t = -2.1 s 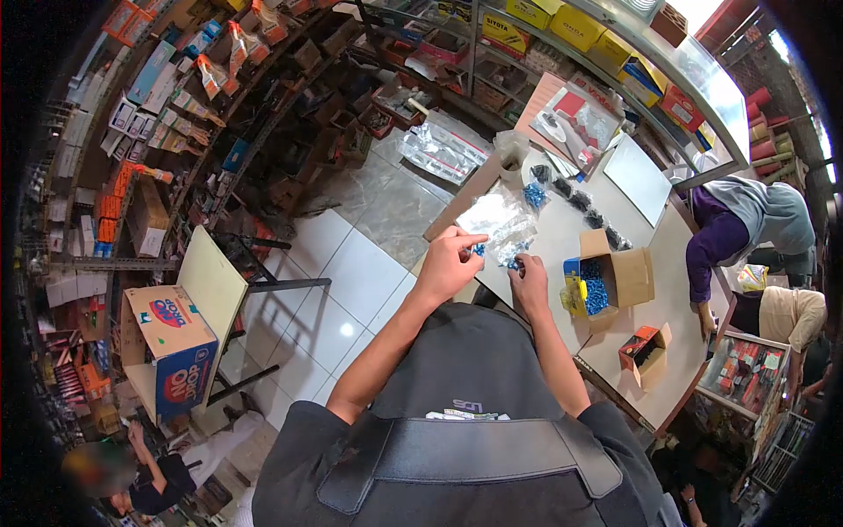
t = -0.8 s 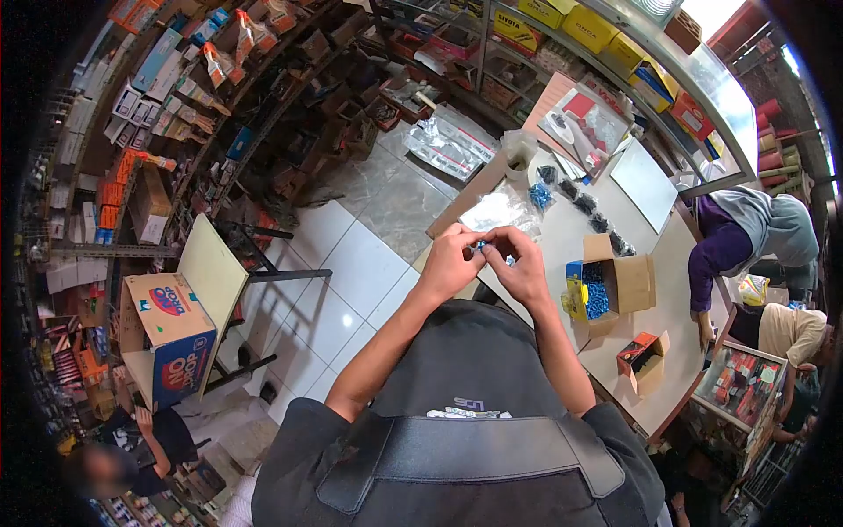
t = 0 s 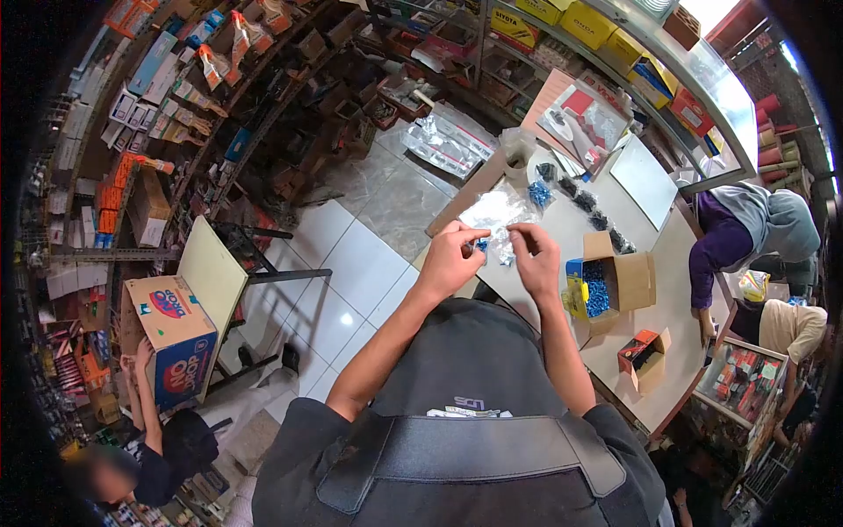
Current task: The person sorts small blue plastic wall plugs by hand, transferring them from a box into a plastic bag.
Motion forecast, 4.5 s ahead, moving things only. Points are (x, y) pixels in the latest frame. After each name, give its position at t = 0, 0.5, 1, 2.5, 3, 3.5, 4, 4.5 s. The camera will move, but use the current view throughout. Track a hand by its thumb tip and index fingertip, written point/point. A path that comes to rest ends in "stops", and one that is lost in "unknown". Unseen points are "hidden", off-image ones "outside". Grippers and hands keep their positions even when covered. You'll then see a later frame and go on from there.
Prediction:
pinch of blue wall plugs: hidden (532, 248) (532, 243) (545, 249) (495, 246) (488, 256) hidden hidden
right hand: (515, 236)/(512, 229) (526, 252)/(533, 235) (522, 246)/(536, 233) (536, 249)/(544, 243) (489, 254)/(497, 238) (493, 260)/(495, 243) (525, 267)/(533, 252) (525, 259)/(534, 246)

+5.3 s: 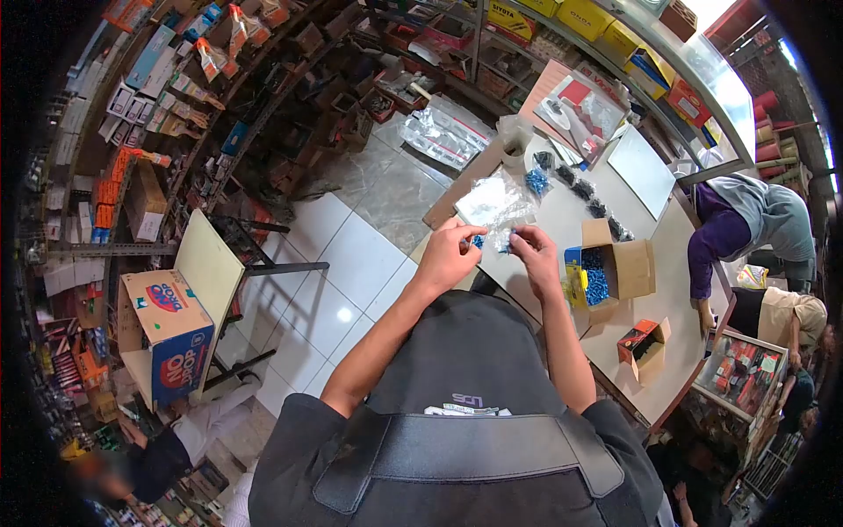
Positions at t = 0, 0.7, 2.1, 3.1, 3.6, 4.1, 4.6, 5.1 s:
pinch of blue wall plugs: (514, 237) (484, 237) hidden hidden hidden hidden hidden hidden
pinch of blue wall plugs: (506, 248) hidden (519, 241) (508, 232) (488, 236) hidden hidden hidden
right hand: (513, 238)/(513, 231) (492, 241)/(492, 228) (516, 243)/(521, 238) (508, 236)/(512, 226) (489, 239)/(493, 228) (527, 248)/(528, 233) (511, 255)/(515, 242) (511, 263)/(513, 259)

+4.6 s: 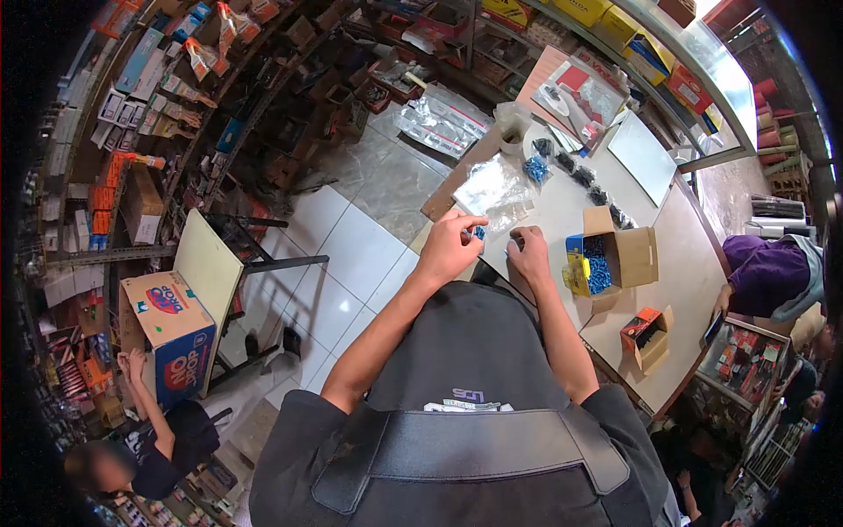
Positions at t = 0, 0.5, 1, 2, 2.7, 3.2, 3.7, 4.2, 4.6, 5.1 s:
small clear plastic bag of blue wall plugs: (477, 233) (478, 236) (481, 238) (472, 231) (461, 235) (457, 239) (472, 235) (484, 227) (484, 223) (470, 222)
single blue wall plug: (507, 254) (512, 252) (486, 236) hidden hidden hidden hidden hidden hidden hidden
left hand: (475, 239)/(485, 221) (477, 241)/(486, 224) (481, 244)/(486, 226) (474, 236)/(479, 220) (456, 241)/(465, 221) (446, 227)/(454, 224) (468, 232)/(473, 231) (478, 228)/(470, 229) (470, 215)/(461, 220) (460, 221)/(449, 224)
right hand: (511, 244)/(515, 231) (512, 253)/(514, 248) (493, 235)/(494, 230) (482, 230)/(482, 221) (477, 225)/(468, 217) (471, 229)/(465, 210) (477, 232)/(473, 205) (497, 223)/(501, 208) (495, 227)/(497, 212) (489, 219)/(487, 207)

